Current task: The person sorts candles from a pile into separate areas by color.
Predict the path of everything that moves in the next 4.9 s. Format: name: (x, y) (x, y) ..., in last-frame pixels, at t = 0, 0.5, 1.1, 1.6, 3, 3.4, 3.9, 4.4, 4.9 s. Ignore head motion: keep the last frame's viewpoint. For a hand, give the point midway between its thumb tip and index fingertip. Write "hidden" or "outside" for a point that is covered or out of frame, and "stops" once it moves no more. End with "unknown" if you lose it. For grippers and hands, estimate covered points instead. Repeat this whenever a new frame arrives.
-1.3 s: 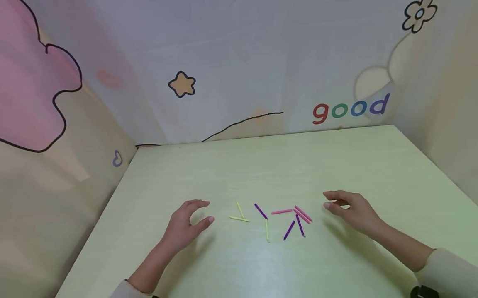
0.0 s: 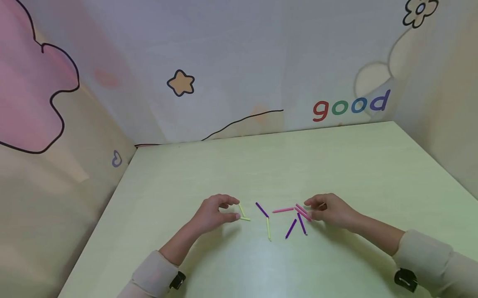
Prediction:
pink candle: (304, 211) (303, 210) (303, 210) (303, 210) (307, 206) (304, 199) (294, 185) (287, 168) (276, 161)
left hand: (241, 205) (239, 211) (238, 215) stops
right hand: (304, 206) (304, 209) (307, 210) (308, 208) (311, 204) (310, 196) (300, 183) (292, 168) (281, 159)

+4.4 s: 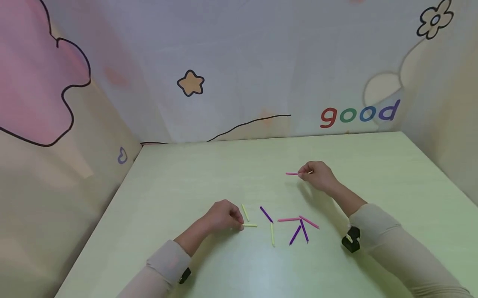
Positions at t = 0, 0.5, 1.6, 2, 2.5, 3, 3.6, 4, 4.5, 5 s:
pink candle: (294, 174) (282, 166) stops
right hand: (298, 173) (286, 164) (285, 162) (284, 162) (285, 168) (287, 184) (292, 195) (297, 202) (302, 207) (304, 213)

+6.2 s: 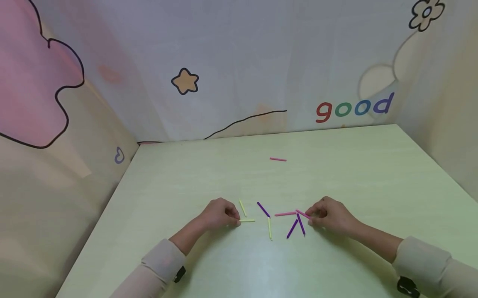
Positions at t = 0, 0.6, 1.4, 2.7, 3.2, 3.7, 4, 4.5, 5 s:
yellow candle: (246, 221) (243, 214) (223, 203) (207, 195) stops
left hand: (242, 216) (239, 211) (219, 201) (206, 194) (206, 193) (214, 195) (219, 196) (231, 200) (243, 201)

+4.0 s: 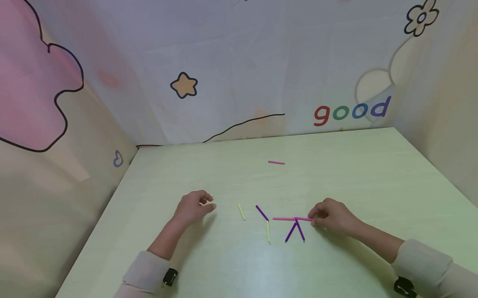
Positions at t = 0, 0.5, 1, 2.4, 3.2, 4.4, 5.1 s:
pink candle: (304, 219) (305, 219) (304, 219) (304, 217) (294, 199) (286, 173) (282, 167)
left hand: (218, 200) (230, 204) (241, 204) (240, 211) stops
right hand: (308, 217) (309, 216) (309, 217) (311, 214) (301, 197) (292, 172) (288, 165)

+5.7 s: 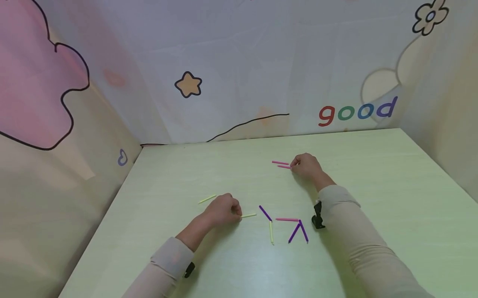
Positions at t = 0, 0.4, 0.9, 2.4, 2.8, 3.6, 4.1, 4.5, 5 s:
yellow candle: (248, 215) (248, 215) (247, 216) (239, 213) (235, 213) (226, 210) (219, 207) (213, 206) (207, 206)
left hand: (243, 213) (245, 213) (243, 212) (235, 210) (230, 210) (223, 207) (216, 205) (211, 205) (206, 204)
right hand: (292, 166) (290, 169) (290, 174) (299, 210) (302, 217) (302, 229) (308, 228) (312, 225) (315, 224)

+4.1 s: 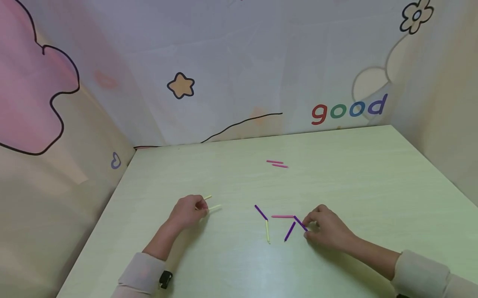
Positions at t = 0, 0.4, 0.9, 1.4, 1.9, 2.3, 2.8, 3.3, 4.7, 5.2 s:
yellow candle: (214, 208) (208, 207) (203, 207) stops
left hand: (212, 206) (206, 206) (202, 205) (203, 206) (210, 206) (216, 208) (227, 208) (238, 207) (263, 228) (266, 229)
right hand: (303, 226) (307, 223) (309, 221) stops

